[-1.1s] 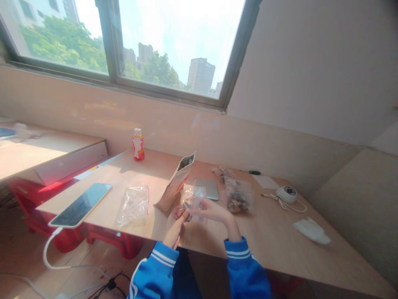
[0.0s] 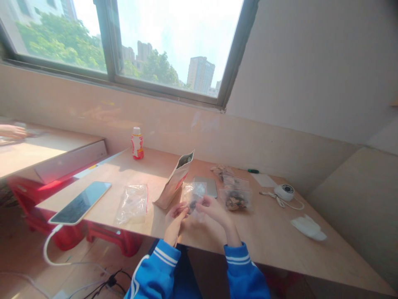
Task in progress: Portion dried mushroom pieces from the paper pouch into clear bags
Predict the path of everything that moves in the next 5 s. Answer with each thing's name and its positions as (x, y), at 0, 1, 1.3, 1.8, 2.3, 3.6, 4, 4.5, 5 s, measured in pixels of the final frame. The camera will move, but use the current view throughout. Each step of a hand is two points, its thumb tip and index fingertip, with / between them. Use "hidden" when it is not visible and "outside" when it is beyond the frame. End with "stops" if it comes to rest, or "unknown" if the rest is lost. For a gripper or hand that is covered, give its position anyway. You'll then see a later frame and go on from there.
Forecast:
clear zip bag: (193, 200) (192, 202) (185, 203) (181, 207) (191, 204) (189, 220) (147, 239) (147, 203) (147, 187)
clear zip bag: (238, 194) (238, 194) (238, 194) (238, 194) (238, 194) (238, 194) (238, 194) (239, 196) (261, 185)
brown dried mushroom piece: (193, 204) (213, 192) (203, 161) (182, 160) hidden hidden hidden hidden hidden
left hand: (188, 208)/(185, 204) (181, 207)/(180, 201) (176, 207)/(175, 202) (174, 209)/(174, 203) (179, 208)/(179, 203) (178, 201)/(175, 201) (143, 232)/(148, 218) unknown
right hand: (195, 205)/(200, 209) (217, 191)/(220, 193) (210, 161)/(213, 160) (189, 159)/(183, 157) (204, 185)/(203, 185) (195, 222)/(193, 221) (221, 203)/(221, 200) (237, 208)/(237, 209) (259, 201)/(263, 201)

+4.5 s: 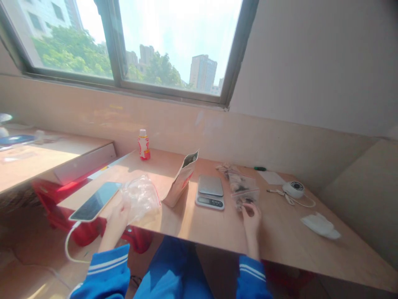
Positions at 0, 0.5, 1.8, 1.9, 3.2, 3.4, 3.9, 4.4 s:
clear zip bag: (155, 201) (152, 186) stops
clear zip bag: (245, 194) (266, 181) (212, 202) (212, 202) (217, 204) (223, 202) (230, 202) (216, 197)
right hand: (244, 206)/(244, 206) (267, 198)/(270, 198) (201, 212)/(201, 211) (200, 212)/(202, 211) (208, 208)/(206, 212) (218, 200)/(216, 204) (237, 195)/(232, 195) (219, 197)/(214, 194)

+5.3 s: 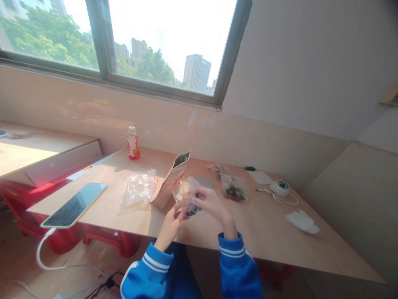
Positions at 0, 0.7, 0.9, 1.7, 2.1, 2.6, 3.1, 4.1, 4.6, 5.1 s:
clear zip bag: (187, 197) (187, 199) (188, 199) (188, 199) (186, 199) (182, 197) (182, 197) (184, 202) (183, 202) (179, 202)
pale dried mushroom slice: (187, 200) (200, 172) (193, 158) (181, 161) hidden hidden hidden hidden hidden hidden
left hand: (188, 207)/(188, 200) (188, 208)/(186, 198) (188, 210)/(188, 200) (187, 211)/(186, 201) (185, 210)/(185, 200) (186, 209)/(179, 195) (186, 207)/(182, 194) (184, 209)/(183, 197) (182, 210)/(180, 198) (176, 207)/(179, 198)
right hand: (190, 197)/(189, 201) (202, 170)/(203, 173) (195, 157)/(198, 159) (180, 160)/(180, 155) (191, 162)/(186, 161) (190, 200)/(189, 195) unknown

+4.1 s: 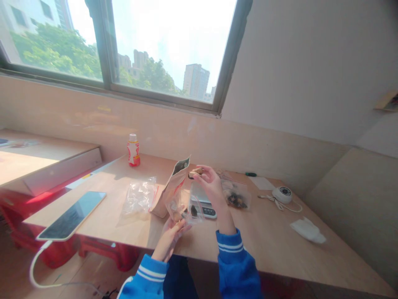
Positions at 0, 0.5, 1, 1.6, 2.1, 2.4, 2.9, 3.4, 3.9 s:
dark dried mushroom piece: (193, 212) (192, 213) (191, 210) (187, 209) (191, 210) (191, 209) (196, 187) (181, 167) hidden
left hand: (185, 218)/(183, 205) (183, 220)/(181, 206) (177, 217)/(179, 207) (182, 215)/(185, 210) (185, 217)/(190, 215) (184, 216)/(188, 212) (182, 215)/(186, 208) (183, 216)/(188, 210) (180, 215)/(184, 208)
right hand: (194, 175)/(197, 168) (183, 171)/(179, 160) (195, 210)/(186, 207) (191, 211)/(187, 204) (187, 216)/(182, 214) (185, 213)/(184, 213) (199, 186)/(200, 183) (186, 165)/(179, 164) (195, 167)/(191, 167)

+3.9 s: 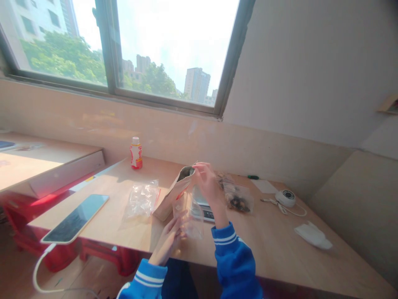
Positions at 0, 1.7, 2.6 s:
clear zip bag: (187, 217) hidden (140, 207)
right hand: (198, 170)/(194, 170) (215, 211)/(212, 209) (238, 195)/(237, 191)

